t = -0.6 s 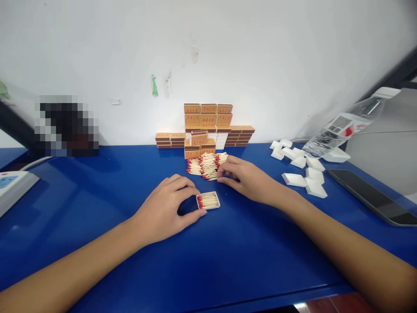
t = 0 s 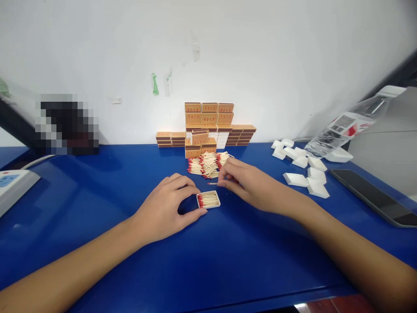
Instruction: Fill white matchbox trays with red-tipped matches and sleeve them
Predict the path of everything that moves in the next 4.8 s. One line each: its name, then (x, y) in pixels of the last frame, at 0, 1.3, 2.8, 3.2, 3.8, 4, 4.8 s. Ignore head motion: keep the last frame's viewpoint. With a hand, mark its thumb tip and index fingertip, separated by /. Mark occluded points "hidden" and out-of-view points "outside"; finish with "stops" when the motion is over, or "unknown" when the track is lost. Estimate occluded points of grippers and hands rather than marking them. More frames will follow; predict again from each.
small bunch of red-tipped matches: hidden (217, 178) (207, 200) (207, 199) hidden hidden hidden
right hand: (219, 182)/(223, 186) (222, 175)/(223, 178) (212, 200)/(216, 202) (213, 200)/(216, 203) (224, 177)/(222, 179) (220, 177)/(219, 179) (217, 177)/(218, 178)

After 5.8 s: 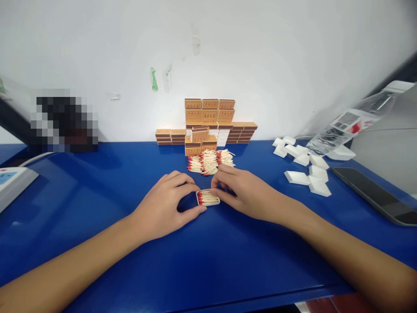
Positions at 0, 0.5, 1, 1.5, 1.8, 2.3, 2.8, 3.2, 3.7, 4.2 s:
white matchbox tray: (208, 197) (207, 198) (208, 197) (207, 195) (205, 189) (202, 182) (198, 174) (198, 175) (191, 175) hidden
orange matchbox sleeve: (250, 124) (250, 124) (250, 124) (250, 124) (254, 120) (256, 124) (217, 166) (217, 167) (206, 171) (200, 189)
left hand: (205, 207)/(202, 195) (204, 207)/(202, 195) (204, 206)/(202, 194) (204, 203)/(202, 191) (201, 198)/(199, 188) (199, 191)/(196, 179) (195, 186)/(193, 174) (195, 185)/(193, 171) (196, 185)/(194, 167) (205, 212)/(202, 173)
right hand: (214, 190)/(217, 193) (214, 193)/(207, 196) (248, 162)/(246, 163) (274, 143)/(274, 146) (249, 122)/(260, 127) (257, 120)/(262, 131) (222, 159)/(227, 174) (220, 162)/(225, 175) (217, 170)/(208, 166) (207, 193)/(190, 188)

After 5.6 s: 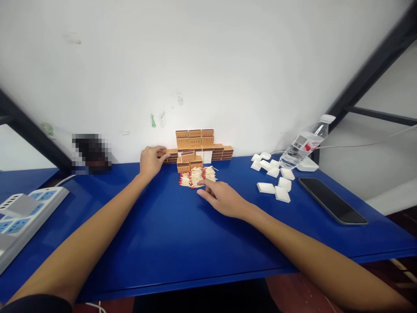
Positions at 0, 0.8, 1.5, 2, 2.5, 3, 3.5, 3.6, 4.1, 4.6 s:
white matchbox tray: (266, 188) (266, 188) (244, 190) (194, 200) (193, 199) (191, 196) (193, 198) (192, 198) (191, 199) (191, 193)
small bunch of red-tipped matches: hidden hidden hidden hidden (197, 186) (198, 187) (199, 188) (199, 188) (194, 202) (196, 197)
left hand: (169, 154)/(167, 151) (176, 187)/(175, 187) (182, 193)/(179, 192) (191, 209)/(190, 194) (190, 204)/(189, 197) (189, 202)/(187, 196) (189, 203)/(188, 196) (189, 203)/(188, 196) (190, 204)/(188, 197) (190, 199)/(187, 193)
right hand: (199, 191)/(197, 187) (228, 153)/(229, 152) (240, 194)/(241, 189) (196, 184)/(194, 182) (201, 187)/(200, 187) (203, 187)/(205, 188) (204, 189)/(208, 192) (204, 188)/(208, 191) (199, 196)/(200, 198) (203, 191)/(209, 197)

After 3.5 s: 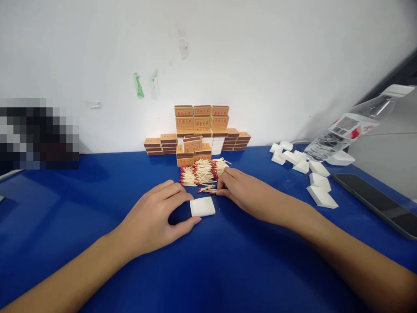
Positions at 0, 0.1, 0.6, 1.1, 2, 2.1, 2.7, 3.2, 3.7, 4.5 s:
small bunch of red-tipped matches: (208, 190) (208, 190) (204, 212) (205, 203) (203, 210) (203, 214) (203, 214) (203, 212) (205, 216) (204, 217)
right hand: (216, 191)/(221, 194) (217, 190)/(222, 193) (211, 203)/(212, 204) (216, 195)/(225, 203) (210, 204)/(210, 208) (209, 208)/(212, 214) (210, 205)/(209, 211) (212, 202)/(209, 206) (212, 190)/(212, 192) (213, 192)/(217, 195)

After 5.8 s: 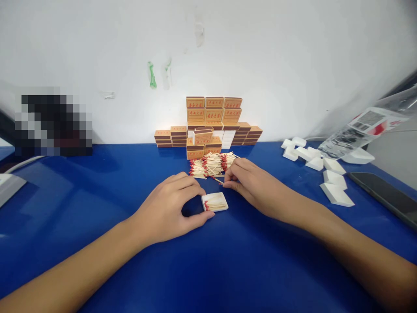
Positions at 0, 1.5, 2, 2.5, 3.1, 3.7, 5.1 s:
small bunch of red-tipped matches: hidden hidden (222, 178) (219, 181) (213, 197) hidden hidden
small bunch of red-tipped matches: hidden hidden hidden hidden (214, 182) (218, 186) (214, 198)
right hand: (225, 182)/(228, 186) (222, 183)/(213, 184) (225, 179)/(228, 183) (227, 176)/(229, 181) (221, 193)/(219, 198) (221, 184)/(228, 189) (223, 192)/(224, 199)

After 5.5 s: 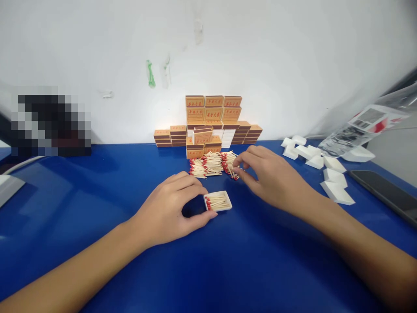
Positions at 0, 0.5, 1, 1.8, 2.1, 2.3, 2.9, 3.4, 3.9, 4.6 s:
small bunch of red-tipped matches: (233, 172) (236, 178) (236, 177) (216, 200) (215, 198) hidden hidden hidden hidden hidden
red-tipped match: hidden hidden hidden hidden hidden hidden hidden (222, 178) (213, 188) (216, 197)
right hand: (238, 167)/(237, 171) (240, 176)/(243, 180) (238, 175)/(243, 181) (222, 192)/(221, 198) (225, 193)/(225, 198) (228, 195)/(234, 199) (229, 186)/(232, 193) (230, 178)/(236, 184) (225, 185)/(225, 192) (227, 192)/(228, 198)

